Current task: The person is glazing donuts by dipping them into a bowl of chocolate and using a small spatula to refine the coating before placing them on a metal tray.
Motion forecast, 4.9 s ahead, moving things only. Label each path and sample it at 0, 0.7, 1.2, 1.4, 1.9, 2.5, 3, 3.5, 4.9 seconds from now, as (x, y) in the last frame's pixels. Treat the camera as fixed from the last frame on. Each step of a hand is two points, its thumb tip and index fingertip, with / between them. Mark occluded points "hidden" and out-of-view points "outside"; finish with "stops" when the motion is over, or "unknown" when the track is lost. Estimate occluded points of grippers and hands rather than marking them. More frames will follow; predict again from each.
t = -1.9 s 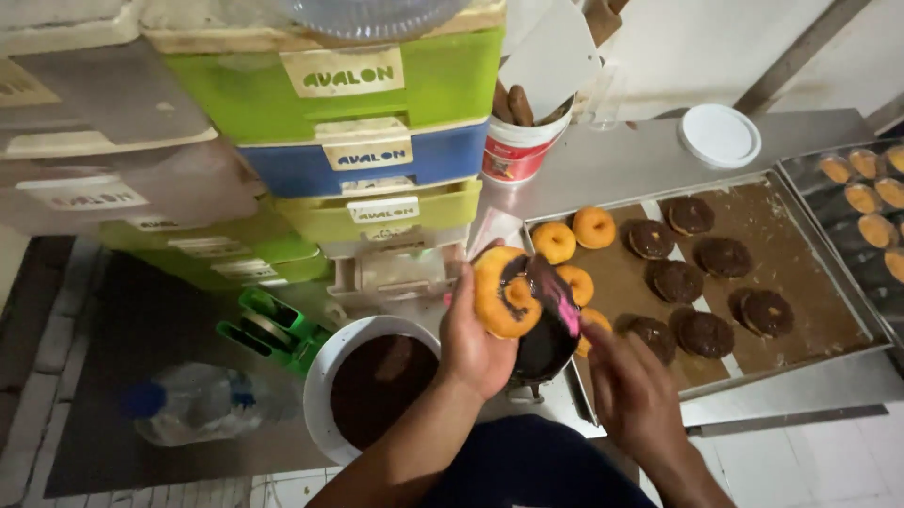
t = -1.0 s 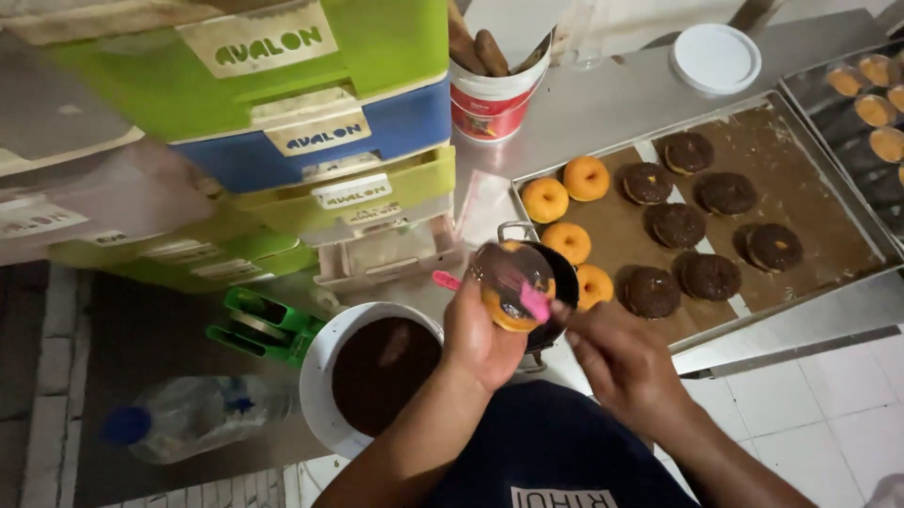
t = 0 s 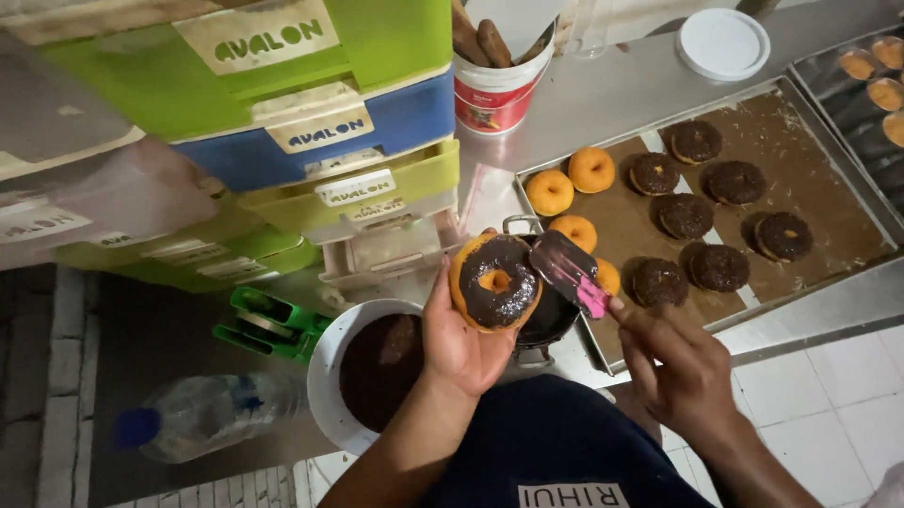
ring donut: (494, 282) (497, 309) (512, 336) (512, 332) (507, 325) (490, 321) (476, 293) (475, 297) (457, 278)
pink spatula with clear blade: (590, 296) (575, 307) (586, 306) (587, 282) (579, 288) (597, 300) (548, 338) (580, 300) (561, 312)
left hand: (449, 260)/(494, 237) (453, 273)/(505, 260) (484, 281)/(524, 291) (483, 278)/(533, 285) (475, 274)/(519, 291) (455, 276)/(496, 280) (441, 266)/(470, 258) (435, 270)/(463, 261) (422, 278)/(445, 251)
right hand: (620, 334)/(609, 313) (616, 332)/(608, 314) (632, 320)/(612, 295) (625, 311)/(608, 285) (615, 315)/(600, 293) (637, 328)/(622, 308) (594, 356)/(575, 341) (614, 324)/(601, 305) (595, 331)/(585, 316)

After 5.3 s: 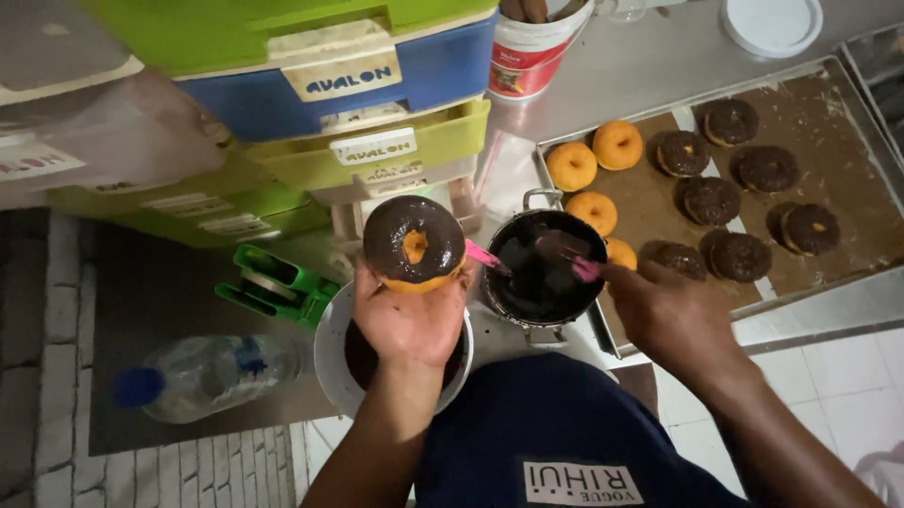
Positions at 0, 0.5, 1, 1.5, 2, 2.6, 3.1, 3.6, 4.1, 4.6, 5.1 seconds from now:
ring donut: (414, 244) (442, 261) (488, 248) (500, 266) (502, 283) (486, 269) (517, 269) (511, 251) (508, 246) (499, 257) (483, 295)
pink spatula with clear blade: (585, 268) (582, 267) (588, 297) (599, 248) (590, 294) (567, 313) (555, 270) (578, 302) (584, 293) (615, 282) (586, 270)
left hand: (380, 252)/(408, 227) (396, 256)/(429, 232) (453, 242)/(479, 208) (454, 247)/(491, 230) (470, 250)/(515, 245) (442, 248)/(482, 228) (473, 245)/(516, 229) (466, 239)/(497, 221) (466, 242)/(500, 215) (457, 243)/(492, 217) (438, 277)/(470, 262)
right hand: (615, 287)/(600, 270) (604, 284)/(596, 275) (630, 326)/(622, 302) (632, 289)/(619, 271) (635, 313)/(622, 303) (606, 344)/(594, 320) (595, 298)/(581, 280) (621, 336)/(616, 309) (619, 320)/(616, 302) (642, 311)/(634, 294) (614, 287)/(606, 278)

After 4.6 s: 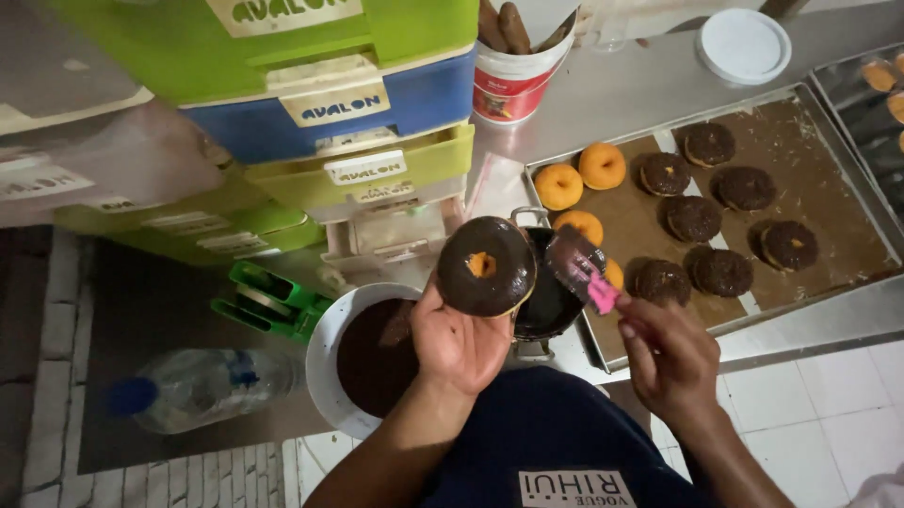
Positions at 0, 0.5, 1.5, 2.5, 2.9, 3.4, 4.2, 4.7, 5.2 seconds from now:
ring donut: (486, 267) (471, 305) (436, 185) (376, 344) (497, 242) (667, 226) (645, 234) stops
ring donut: (613, 274) (613, 274) (613, 274) (613, 274) (613, 274) (613, 274) (593, 277) (600, 270) (539, 319)
pink spatula with clear blade: (600, 292) (571, 281) (576, 301) stops
left hand: (445, 253)/(479, 228) (428, 287)/(459, 272) (236, 419)/(219, 397) (219, 417)/(207, 396) (242, 362)/(247, 340) unknown
right hand: (625, 319)/(617, 302) (598, 296)/(590, 287) (454, 220)/(439, 181) (407, 292)/(362, 308) (568, 196)/(478, 201) (695, 213)/(687, 210) (588, 290)/(591, 264) (593, 310)/(602, 252) (627, 347)/(619, 222)

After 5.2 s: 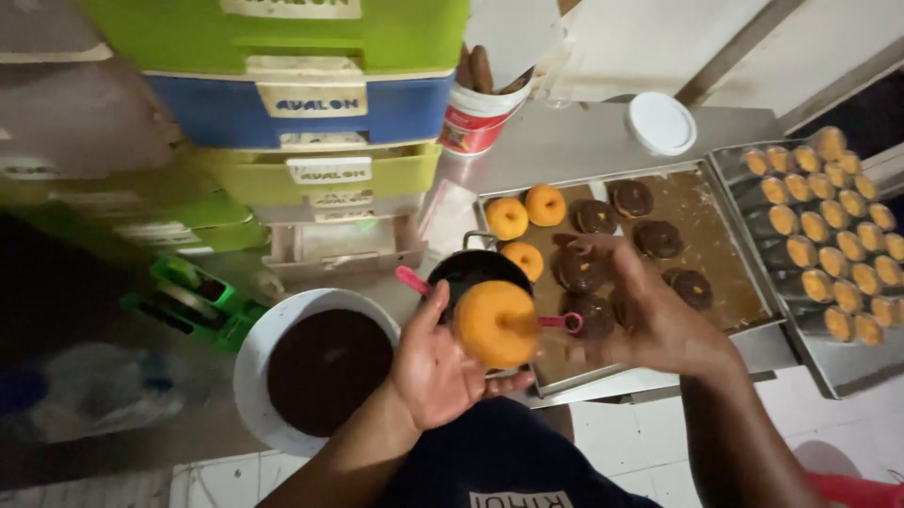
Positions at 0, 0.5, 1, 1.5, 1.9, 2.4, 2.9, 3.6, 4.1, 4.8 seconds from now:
ring donut: (497, 323) (273, 329) (279, 349) (442, 295) (470, 279) (477, 307) (467, 293) (477, 298) (477, 317) (461, 292)
pink spatula with clear blade: (551, 322) (508, 318) (509, 293) (558, 331) (529, 328) (520, 315) (538, 330) (530, 311) (541, 305) (552, 324)
left hand: (442, 285)/(518, 300) (211, 348)/(260, 307) (218, 351)/(284, 302) (402, 270)/(436, 261) (423, 255)/(463, 238) (439, 275)/(482, 264) (419, 271)/(461, 258) (425, 270)/(470, 256) (433, 280)/(470, 273) (396, 266)/(457, 253)
right hand: (571, 356)/(570, 244) (544, 318)/(510, 311) (538, 299)/(514, 288) (573, 352)/(564, 335) (561, 357)/(551, 336) (542, 343)/(533, 322) (563, 362)/(559, 338) (554, 336)/(550, 314) (566, 328)/(561, 318) (581, 349)/(576, 330)

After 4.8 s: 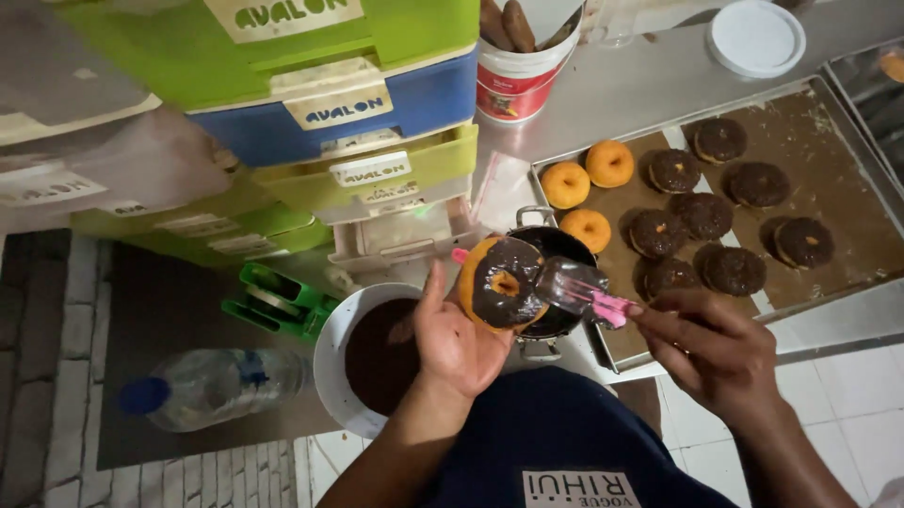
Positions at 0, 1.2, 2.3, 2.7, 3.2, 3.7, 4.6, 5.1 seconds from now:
ring donut: (503, 284) (509, 292) (504, 300) (506, 301) (485, 288) (488, 280) (494, 290) (486, 278)
pink spatula with clear blade: (607, 308) (594, 291) (582, 285) (560, 262) (572, 320) (580, 291) (582, 280) (550, 308)
left hand: (439, 260)/(500, 239) (457, 265)/(509, 248) (451, 269)/(504, 259) (458, 269)/(511, 262) (456, 271)/(484, 261) (450, 255)/(485, 250) (459, 256)/(496, 253) (458, 265)/(490, 241)
right hand: (644, 332)/(635, 312) (627, 316)/(623, 294) (618, 309)/(608, 287) (599, 284)/(587, 261) (617, 336)/(594, 317) (616, 311)/(605, 302) (607, 297)/(601, 287) (582, 335)/(574, 308)

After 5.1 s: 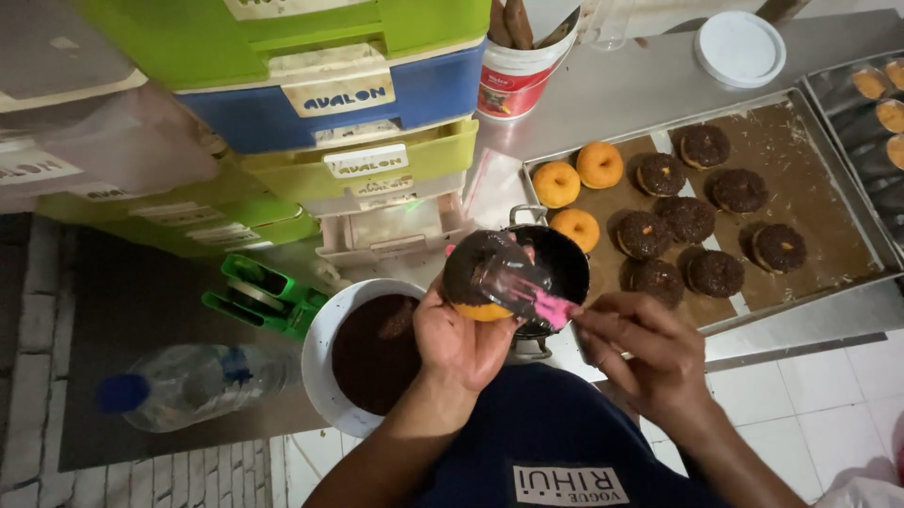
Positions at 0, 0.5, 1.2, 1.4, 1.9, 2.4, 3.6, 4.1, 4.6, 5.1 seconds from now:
ring donut: (486, 277) (482, 277) (483, 276) (482, 276) (486, 269) (412, 268) (470, 262) (471, 268) stops
pink spatula with clear blade: (552, 309) (577, 297) (586, 308) (603, 295) (601, 328) (547, 279) (569, 310) (575, 293) (566, 284) (564, 315)
left hand: (458, 262)/(492, 239) (455, 260)/(492, 235) (449, 257)/(491, 227) (446, 257)/(485, 228) (443, 252)/(489, 225) (354, 269)/(383, 244) (432, 255)/(465, 220) (420, 268)/(452, 223) (415, 269)/(449, 224) (436, 261)/(467, 237)
right hand: (583, 336)/(577, 310) (606, 319)/(604, 305) (619, 332)/(613, 314) (633, 320)/(630, 305) (628, 348)/(612, 346) (572, 289)/(559, 292) (598, 336)/(597, 317) (602, 317)/(598, 304) (598, 316)/(595, 291) (593, 345)/(592, 322)

